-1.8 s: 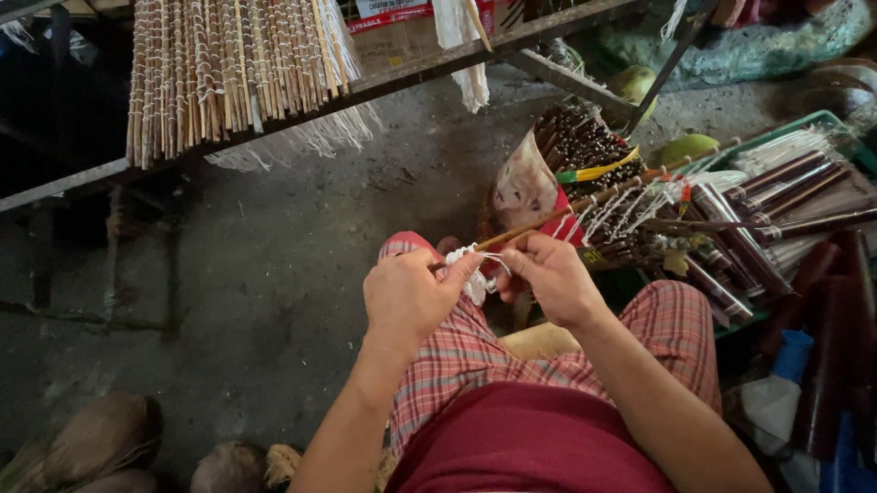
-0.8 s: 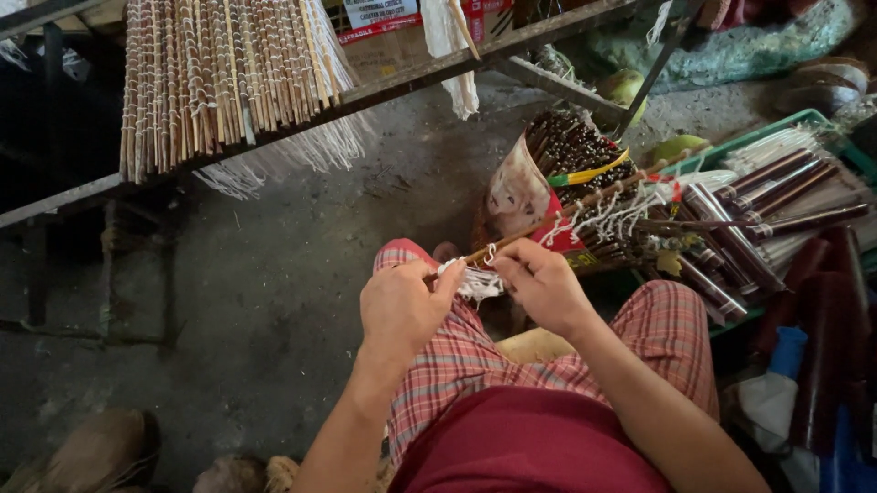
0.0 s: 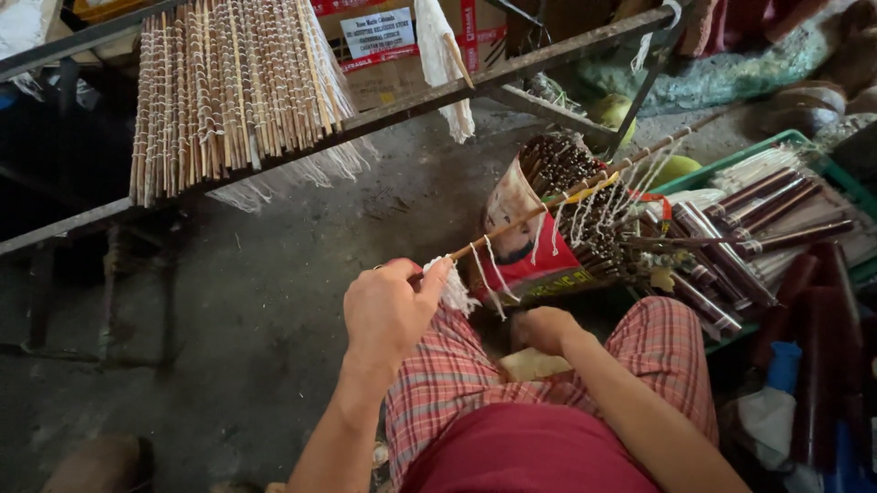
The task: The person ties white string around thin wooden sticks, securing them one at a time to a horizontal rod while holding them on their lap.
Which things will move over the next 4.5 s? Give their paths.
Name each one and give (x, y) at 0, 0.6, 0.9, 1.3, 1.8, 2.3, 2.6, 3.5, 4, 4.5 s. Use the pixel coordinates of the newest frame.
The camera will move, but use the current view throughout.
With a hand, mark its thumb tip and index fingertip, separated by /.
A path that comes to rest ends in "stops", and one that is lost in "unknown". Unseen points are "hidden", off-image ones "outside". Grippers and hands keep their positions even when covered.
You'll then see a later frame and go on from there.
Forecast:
thin wooden stick with hanging strings: (569, 193) (559, 224) (557, 224) (561, 227) (553, 225) (568, 221) (567, 223) (603, 223) (607, 221) (578, 181)
bunch of white strings: (454, 286) (468, 303) (467, 298) (469, 294) (462, 299) (458, 302) (459, 304) (469, 303) (463, 300) (448, 285)
left hand: (448, 272)/(424, 286) (460, 283)/(434, 297) (460, 275)/(438, 301) (469, 282)/(437, 294) (449, 287)/(430, 302) (454, 286)/(426, 303) (455, 283)/(427, 305) (470, 285)/(438, 308) (463, 285)/(429, 300) (442, 254)/(410, 281)
right hand: (517, 330)/(518, 330) (495, 264)/(491, 272) (475, 282)/(472, 283) (487, 272)/(493, 285) (507, 265)/(499, 263) (524, 256)/(515, 267) (508, 269)/(500, 277) (539, 271)/(535, 280) (567, 259)/(560, 264) (539, 288)/(540, 295)

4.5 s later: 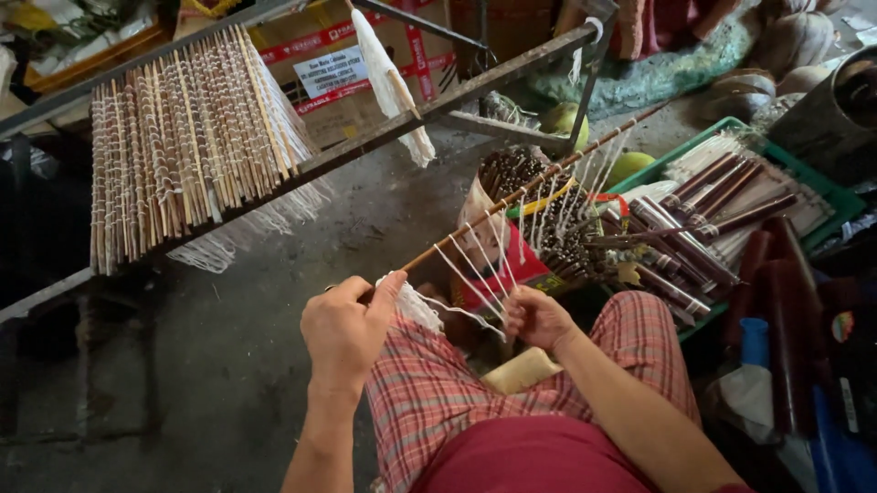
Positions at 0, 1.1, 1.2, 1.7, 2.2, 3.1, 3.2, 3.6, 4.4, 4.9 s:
thin wooden stick with hanging strings: (523, 190) (545, 181) (546, 182) (537, 205) (536, 210) (530, 214) (532, 215) (533, 208) (530, 208) (539, 201)
bunch of white strings: (417, 305) (432, 321) (428, 313) (439, 319) (442, 314) (444, 318) (444, 316) (441, 314) stops
left hand: (406, 276)/(379, 306) (412, 294)/(411, 283) (399, 296)/(412, 287) (406, 314)/(423, 289) (409, 313)/(423, 294) (410, 316)/(424, 295) (410, 317)/(423, 298) (410, 315)/(423, 293) stops
right hand: (513, 295)/(515, 301) (432, 266)/(436, 287) (438, 262)/(442, 283) (451, 297)/(446, 295) (472, 272)/(467, 277) (470, 280)/(466, 284) (473, 276)/(471, 281) (483, 269)/(481, 270) (474, 295)/(465, 290) (503, 265)/(496, 270)

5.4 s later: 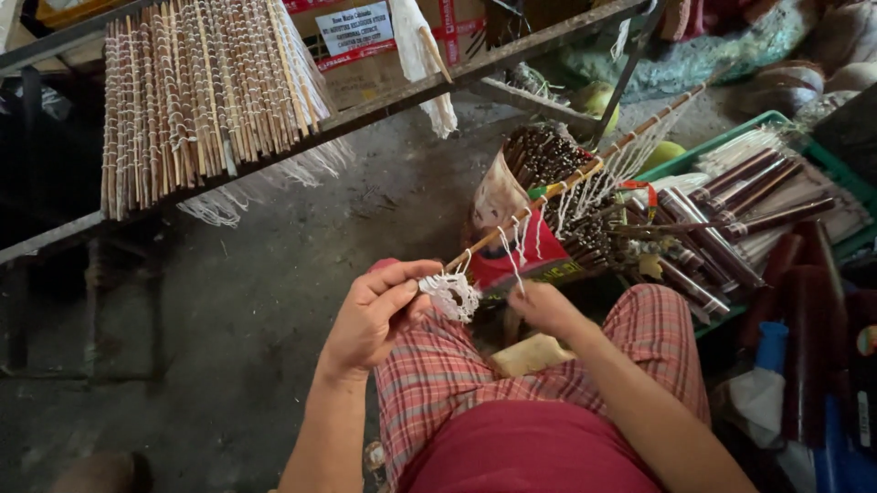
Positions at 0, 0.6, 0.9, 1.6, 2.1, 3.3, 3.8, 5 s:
thin wooden stick with hanging strings: (569, 182) (568, 198) (572, 191) (561, 201) (560, 200) (554, 201) (561, 220) (568, 183)
bunch of white strings: (452, 294) (461, 294) (459, 293) (465, 305) (467, 305) (450, 298) (457, 302) (452, 297)
left hand: (416, 287)/(437, 262) (430, 287)/(452, 264) (430, 290)/(451, 266) (433, 296)/(457, 272) (434, 296)/(455, 275) (433, 291)/(451, 270) (443, 296)/(463, 276) (430, 285)/(449, 263)
right hand: (514, 303)/(520, 309) (481, 273)/(477, 273) (491, 266)/(485, 271) (490, 270)/(484, 282) (489, 267)/(485, 278) (470, 303)/(462, 291) (472, 286)/(481, 315) (465, 281)/(466, 272)

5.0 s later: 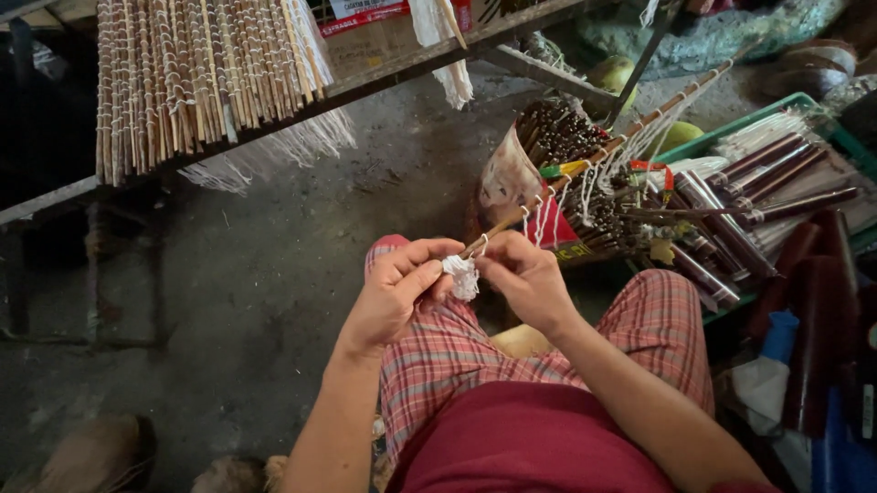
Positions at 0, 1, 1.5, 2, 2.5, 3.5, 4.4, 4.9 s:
thin wooden stick with hanging strings: (592, 162) (592, 167) (591, 164) (572, 192) (590, 144) (598, 179) (604, 174) (596, 164)
left hand: (439, 264)/(460, 241) (441, 266)/(462, 245) (443, 264)/(462, 241) (452, 267)/(472, 245) (439, 253)/(458, 230) (451, 267)/(473, 242) (453, 265)/(474, 242) (456, 275)/(486, 255)
right hand: (475, 261)/(476, 251) (493, 256)/(478, 257) (486, 263)/(477, 278) (475, 297)/(478, 266) (484, 280)/(480, 258) (480, 276)/(473, 271) (502, 251)/(495, 260) (506, 248)/(502, 259)

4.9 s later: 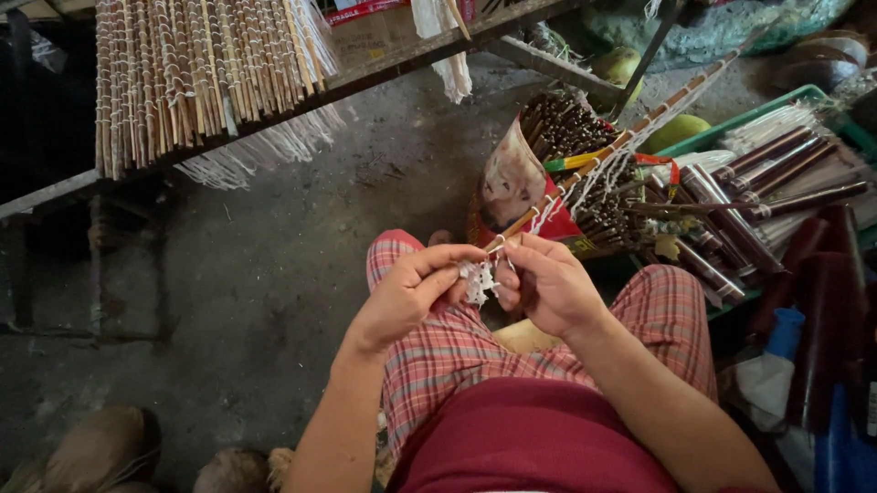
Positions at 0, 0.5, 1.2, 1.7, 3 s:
thin wooden stick with hanging strings: (596, 162) (576, 172) (587, 166) (587, 158) (587, 167)
left hand: (455, 274)/(485, 253) (457, 279)/(489, 257) (456, 272)/(482, 250) (452, 269)/(477, 246) (442, 268)/(461, 251)
right hand: (506, 246)/(501, 257) (516, 236)/(511, 247) (513, 238)/(502, 247) (478, 272)/(478, 265) (495, 261)/(486, 272)

